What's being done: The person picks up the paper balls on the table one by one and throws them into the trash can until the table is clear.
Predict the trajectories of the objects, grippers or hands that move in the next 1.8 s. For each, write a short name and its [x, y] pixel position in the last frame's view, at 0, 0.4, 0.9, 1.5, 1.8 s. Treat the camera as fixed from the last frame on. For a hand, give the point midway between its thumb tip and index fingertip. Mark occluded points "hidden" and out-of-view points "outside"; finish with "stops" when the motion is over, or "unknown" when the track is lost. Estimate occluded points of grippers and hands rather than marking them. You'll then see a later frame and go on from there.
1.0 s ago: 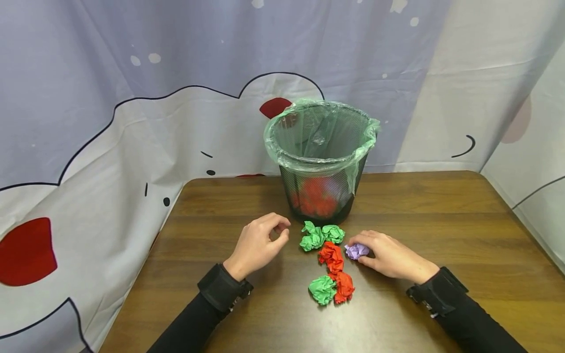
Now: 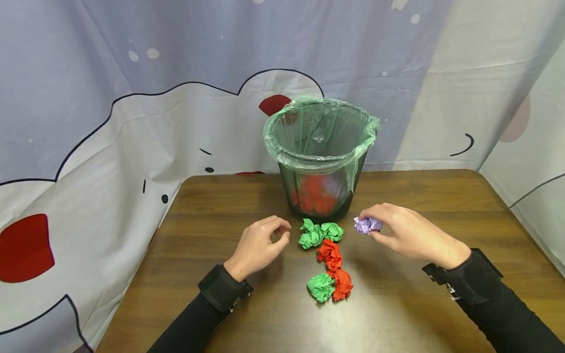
purple crumpled paper ball: [367, 226] [372, 198] [372, 159] [359, 120] [349, 112]
right hand: [360, 226] [365, 200] [364, 162] [352, 124] [341, 116]

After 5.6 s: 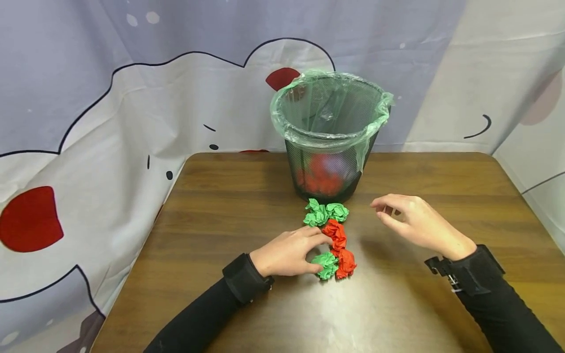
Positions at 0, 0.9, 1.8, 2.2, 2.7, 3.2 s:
green crumpled paper ball: [326, 266] [325, 266] [322, 244] [323, 216] [327, 177] [323, 126]
left hand: [323, 255] [324, 262] [322, 241] [324, 215] [324, 175] [320, 125]
right hand: [370, 210] [370, 217] [371, 221] stops

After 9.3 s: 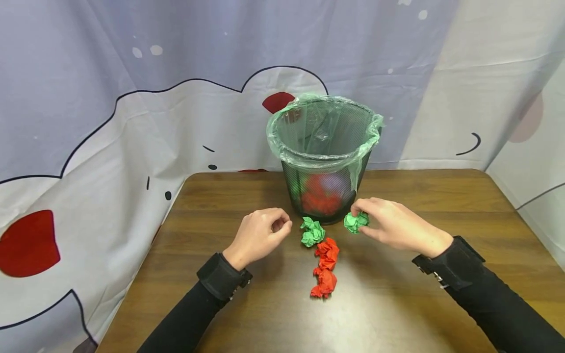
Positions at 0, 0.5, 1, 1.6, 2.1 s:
green crumpled paper ball: [356, 222] [359, 203] [363, 173] [368, 135] [357, 115]
left hand: [285, 223] [289, 228] [291, 230] [293, 233] [295, 236]
right hand: [353, 223] [358, 205] [362, 177] [367, 136] [356, 115]

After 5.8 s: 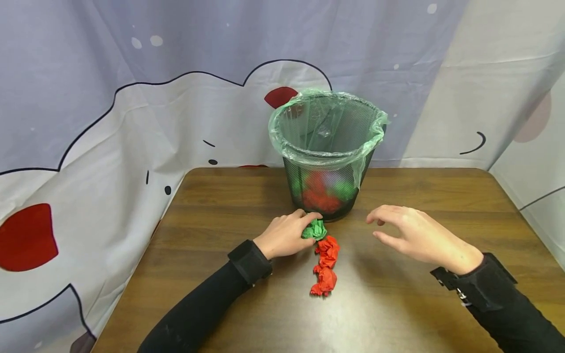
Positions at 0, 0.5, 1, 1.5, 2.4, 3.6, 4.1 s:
green crumpled paper ball: [314, 230] [314, 231] [308, 223] [300, 205] [296, 171] [309, 103] [313, 104]
left hand: [314, 227] [312, 235] [307, 227] [301, 205] [296, 169] [311, 105] [313, 101]
right hand: [365, 228] [368, 230] [370, 233] [368, 237] [368, 240] [368, 244] [372, 245]

